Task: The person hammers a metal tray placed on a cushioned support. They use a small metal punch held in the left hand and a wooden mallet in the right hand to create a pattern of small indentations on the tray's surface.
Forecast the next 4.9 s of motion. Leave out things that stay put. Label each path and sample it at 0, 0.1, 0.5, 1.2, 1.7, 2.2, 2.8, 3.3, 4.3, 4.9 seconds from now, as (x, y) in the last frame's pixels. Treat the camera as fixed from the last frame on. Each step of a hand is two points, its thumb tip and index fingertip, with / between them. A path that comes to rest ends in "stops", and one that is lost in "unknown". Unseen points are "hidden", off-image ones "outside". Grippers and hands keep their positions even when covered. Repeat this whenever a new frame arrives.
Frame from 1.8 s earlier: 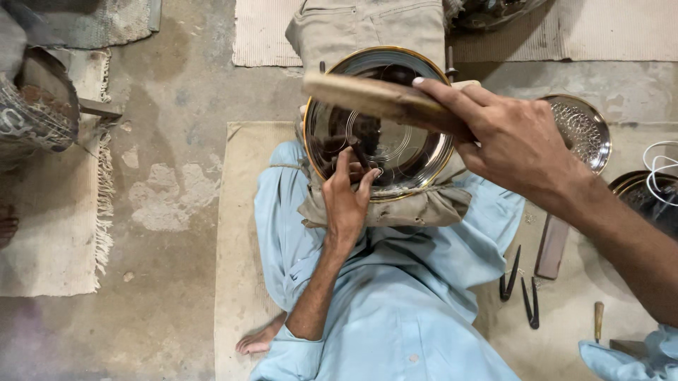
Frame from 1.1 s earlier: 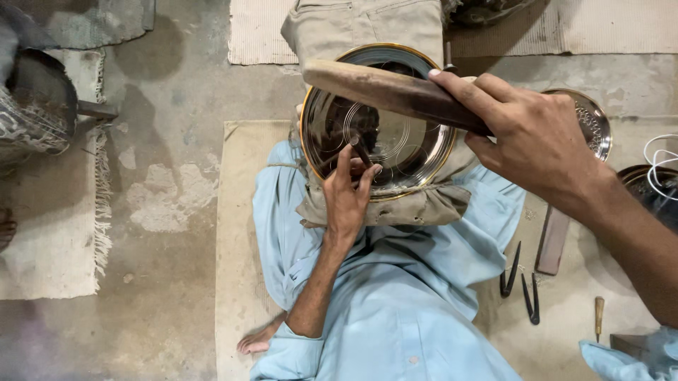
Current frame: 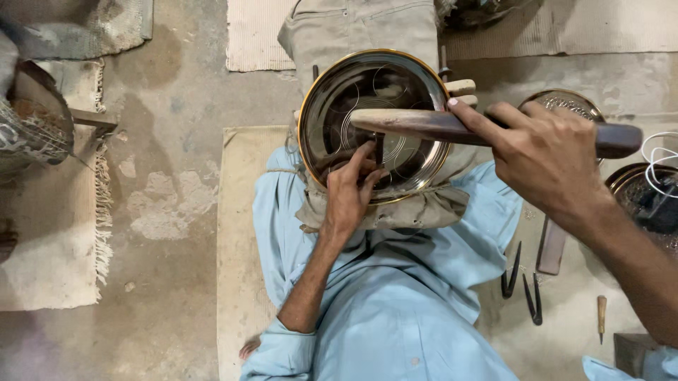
long wooden mallet: (487, 131) (476, 127) (491, 165) (502, 232) (517, 247) (472, 234) (484, 261) (451, 243) (495, 193) (480, 132)
small metal punch: (379, 151) (383, 154) (398, 162) (420, 191) (408, 167) (423, 194) (419, 199) (418, 200) (401, 161) (384, 152)
left hand: (377, 172)/(371, 142) (382, 173)/(378, 140) (393, 178)/(407, 148) (396, 194)/(427, 179) (402, 182)/(427, 154) (403, 183)/(431, 186) (398, 191)/(428, 191) (398, 189)/(427, 193) (383, 175)/(407, 150) (375, 170)/(380, 138)
right hand: (501, 131)/(463, 106) (485, 156)/(478, 98) (510, 195)/(510, 142) (487, 244)/(513, 228) (477, 243)/(489, 233) (441, 257)/(458, 258) (445, 260)/(457, 262) (437, 263)/(453, 256) (475, 222)/(507, 194) (484, 177)/(498, 121)

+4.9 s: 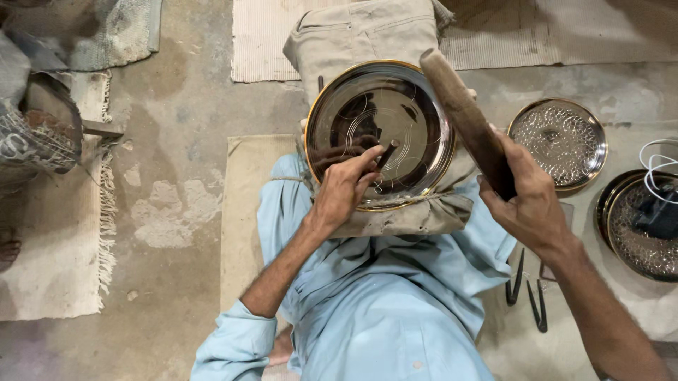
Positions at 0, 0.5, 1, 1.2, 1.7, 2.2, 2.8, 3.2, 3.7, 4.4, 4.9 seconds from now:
long wooden mallet: (477, 138) (463, 123) (440, 123) (436, 113) (478, 157) (485, 217) (466, 254) (471, 241) (487, 259) (512, 224) (495, 180)
small metal punch: (385, 158) (374, 154) (359, 159) (357, 160) (391, 162) (404, 176) (416, 197) (425, 187) (428, 198) (406, 168) (389, 152)
left hand: (376, 175)/(380, 144) (374, 173)/(368, 145) (370, 172)/(351, 148) (371, 174)/(354, 151) (389, 181)/(400, 148) (394, 188)/(419, 165) (394, 193)/(425, 185) (402, 192)/(432, 176) (402, 189)/(432, 189) (400, 182)/(422, 157) (393, 172)/(387, 137)
right hand: (482, 181)/(494, 126) (477, 157)/(472, 102) (466, 150)/(432, 99) (458, 144)/(440, 88) (494, 193)/(498, 144) (477, 251)/(500, 212) (453, 276)/(474, 253) (446, 269)/(474, 243) (455, 270)/(482, 258) (479, 247)/(500, 214) (491, 215)/(508, 165)

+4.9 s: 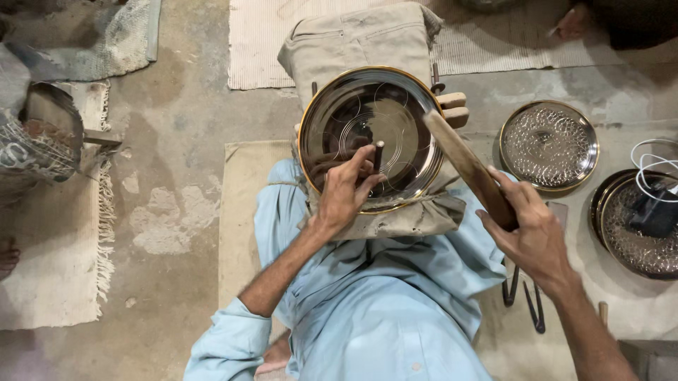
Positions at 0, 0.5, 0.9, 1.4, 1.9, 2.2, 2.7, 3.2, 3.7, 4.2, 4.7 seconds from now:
long wooden mallet: (482, 184) (466, 138) (470, 132) (486, 147) (492, 201) (472, 216) (472, 222) (437, 120) (435, 75) (483, 172) (484, 186)
small metal punch: (378, 159) (374, 160) (378, 158) (388, 164) (395, 177) (399, 181) (407, 191) (330, 155) (355, 155) (391, 167) (392, 167)
left hand: (382, 178)/(375, 144) (381, 179)/(370, 146) (381, 178)/(373, 146) (382, 181)/(388, 150) (389, 193)/(406, 164) (390, 195)/(414, 170) (381, 198)/(412, 179) (337, 176)/(326, 141) (359, 179)/(350, 144) (381, 183)/(393, 152) (384, 186)/(401, 156)
right hand: (479, 218)/(493, 169) (489, 175)/(472, 120) (491, 163)/(487, 113) (488, 185)/(500, 130) (484, 222)/(499, 178) (480, 244)/(487, 206) (474, 243)/(487, 216) (436, 161)/(450, 124) (432, 115)/(445, 73) (493, 204)/(497, 161) (492, 206)/(497, 161)

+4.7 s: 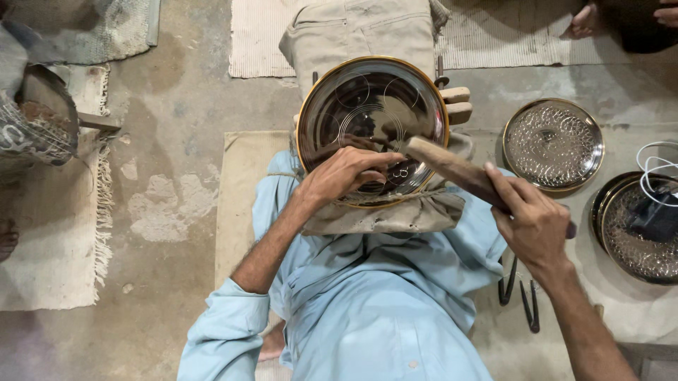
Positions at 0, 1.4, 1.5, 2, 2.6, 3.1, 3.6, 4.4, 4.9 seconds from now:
long wooden mallet: (487, 186) (477, 143) (467, 142) (491, 189) (473, 220) (462, 205) (468, 186) (465, 121) (443, 110)
small metal punch: (394, 163) (369, 154) (378, 152) (399, 157) (410, 178) (412, 175) (389, 162) (367, 147) (353, 151)
left hand: (385, 182)/(404, 153) (374, 171)/(364, 140) (378, 171)/(374, 139) (386, 174)/(403, 144) (386, 182)/(413, 166) (383, 176)/(411, 164) (378, 175)/(399, 152) (366, 165)/(360, 136) (360, 164)/(346, 140)
right hand: (494, 207)/(502, 161) (477, 157)/(456, 119) (485, 164)/(468, 127) (490, 227)/(507, 177) (466, 242)/(496, 211) (466, 239)/(482, 198) (474, 217)/(488, 176) (482, 140)/(463, 102) (468, 122)/(429, 89)

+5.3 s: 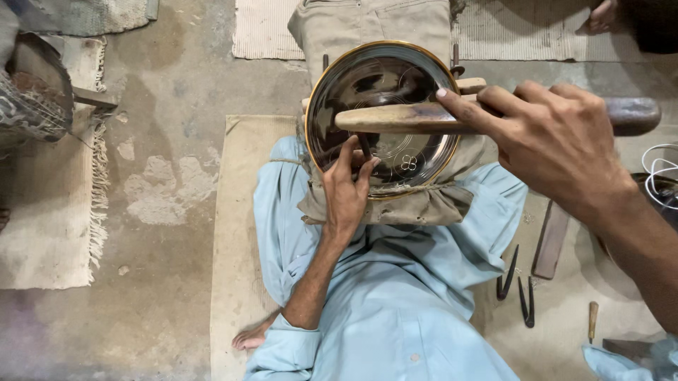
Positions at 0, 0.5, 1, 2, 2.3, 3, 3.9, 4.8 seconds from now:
long wooden mallet: (489, 117) (496, 130) (456, 104) (464, 111) (481, 122) (524, 158) (487, 168) (501, 154)
small metal punch: (364, 147) (365, 147) (359, 153) (379, 145) (390, 144) (413, 159) (394, 154) (401, 159)
left hand: (372, 160)/(358, 134) (373, 160)/(361, 138) (372, 159)/(362, 150) (383, 161)/(374, 133) (386, 163)/(384, 132) (394, 173)/(414, 146) (389, 174)/(403, 141) (387, 176)/(402, 145)
right hand: (489, 120)/(448, 95) (510, 135)/(465, 103) (484, 127)/(459, 78) (497, 137)/(475, 96) (501, 152)/(496, 105) (499, 192)/(517, 152) (496, 205)/(503, 157) (499, 193)/(509, 145)

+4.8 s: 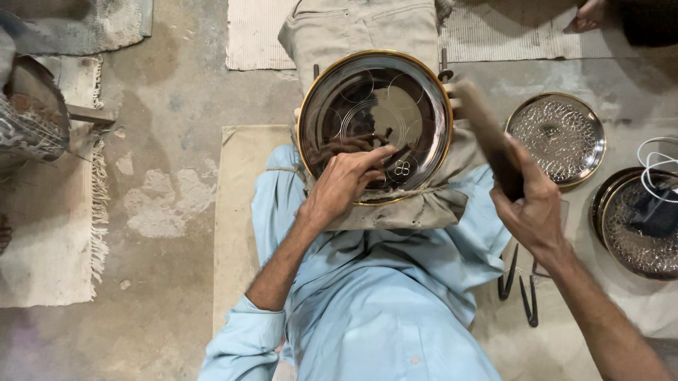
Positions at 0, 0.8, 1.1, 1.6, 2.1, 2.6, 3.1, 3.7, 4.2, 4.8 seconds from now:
long wooden mallet: (495, 148) (476, 119) (460, 110) (457, 115) (496, 120) (485, 125) (490, 148) (517, 189) (491, 241) (493, 248)
small metal punch: (393, 158) (366, 151) (358, 155) (356, 158) (356, 156) (361, 158) (382, 153) (402, 169) (418, 189) (420, 196)
left hand: (381, 175)/(394, 143) (370, 171)/(358, 142) (369, 171)/(351, 144) (370, 172)/(350, 147) (371, 169)/(351, 146) (374, 170)/(355, 144) (383, 172)/(377, 141) (386, 188)/(411, 157) (392, 195)/(422, 176) (390, 193)/(422, 184)
right hand: (495, 188)/(502, 139) (479, 127)/(448, 101) (472, 120)/(433, 89) (482, 128)/(445, 96) (495, 121)/(456, 99) (484, 128)/(448, 95) (496, 170)/(476, 127) (495, 229)/(516, 177) (469, 265)/(502, 231) (466, 268)/(494, 236)

